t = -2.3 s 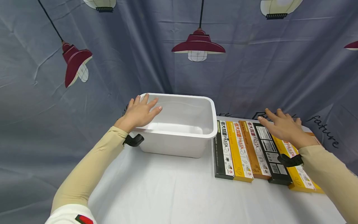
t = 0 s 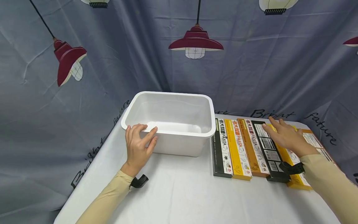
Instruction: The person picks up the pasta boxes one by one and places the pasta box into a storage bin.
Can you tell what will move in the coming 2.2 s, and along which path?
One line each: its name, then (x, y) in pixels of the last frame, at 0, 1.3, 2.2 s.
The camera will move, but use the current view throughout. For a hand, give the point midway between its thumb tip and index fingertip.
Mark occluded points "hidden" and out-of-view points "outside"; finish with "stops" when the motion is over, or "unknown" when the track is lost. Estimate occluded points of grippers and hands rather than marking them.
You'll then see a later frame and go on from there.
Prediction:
right hand: (273, 121) (276, 128) (301, 140)

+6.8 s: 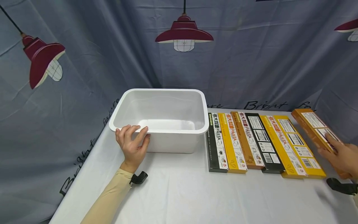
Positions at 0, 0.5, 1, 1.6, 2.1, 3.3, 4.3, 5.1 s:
orange-brown pasta box: hidden (299, 117) (269, 99) (230, 85) (199, 86) (163, 102) (165, 114) (166, 116)

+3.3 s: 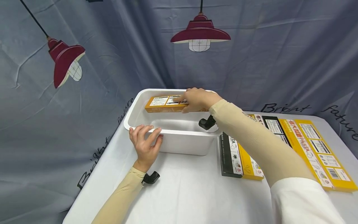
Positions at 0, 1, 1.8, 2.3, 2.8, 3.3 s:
orange-brown pasta box: (177, 103) (178, 115) (179, 116) (179, 116) (177, 121) (179, 124)
right hand: (181, 107) (180, 118) (181, 119) (182, 118) (184, 115) unknown

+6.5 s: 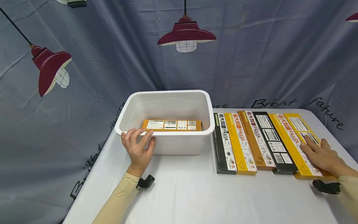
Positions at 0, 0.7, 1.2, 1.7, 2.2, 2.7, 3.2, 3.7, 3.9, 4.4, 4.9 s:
yellow pasta box: (309, 142) (315, 146) (315, 147) (315, 147) (316, 147) (315, 147) (316, 147) (317, 143) (319, 137) (310, 122) (287, 105)
right hand: (311, 141) (321, 151) unknown

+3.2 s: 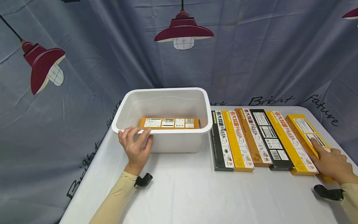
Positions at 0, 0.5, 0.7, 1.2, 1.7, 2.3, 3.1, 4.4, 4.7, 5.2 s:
yellow pasta box: (312, 144) (312, 140) (314, 134) (307, 119) (284, 103) (261, 89) (228, 80) (166, 99) (162, 107) (164, 116)
right hand: (318, 149) (321, 145) (322, 139) (313, 121) (292, 106) (266, 94) (234, 85) (170, 107) (165, 113) (165, 122)

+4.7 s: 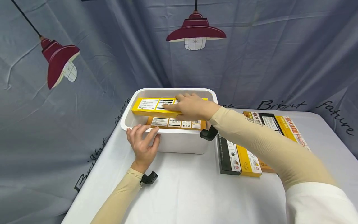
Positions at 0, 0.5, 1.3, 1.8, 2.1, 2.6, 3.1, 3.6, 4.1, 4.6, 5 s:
yellow pasta box: (170, 107) (172, 116) (173, 121) (173, 125) (173, 126) (173, 126) (172, 127) hidden hidden hidden hidden
right hand: (173, 113) (173, 122) (172, 126) (177, 128) (174, 130) (173, 131) (175, 131) (176, 128) (181, 126) (193, 120) (217, 111)

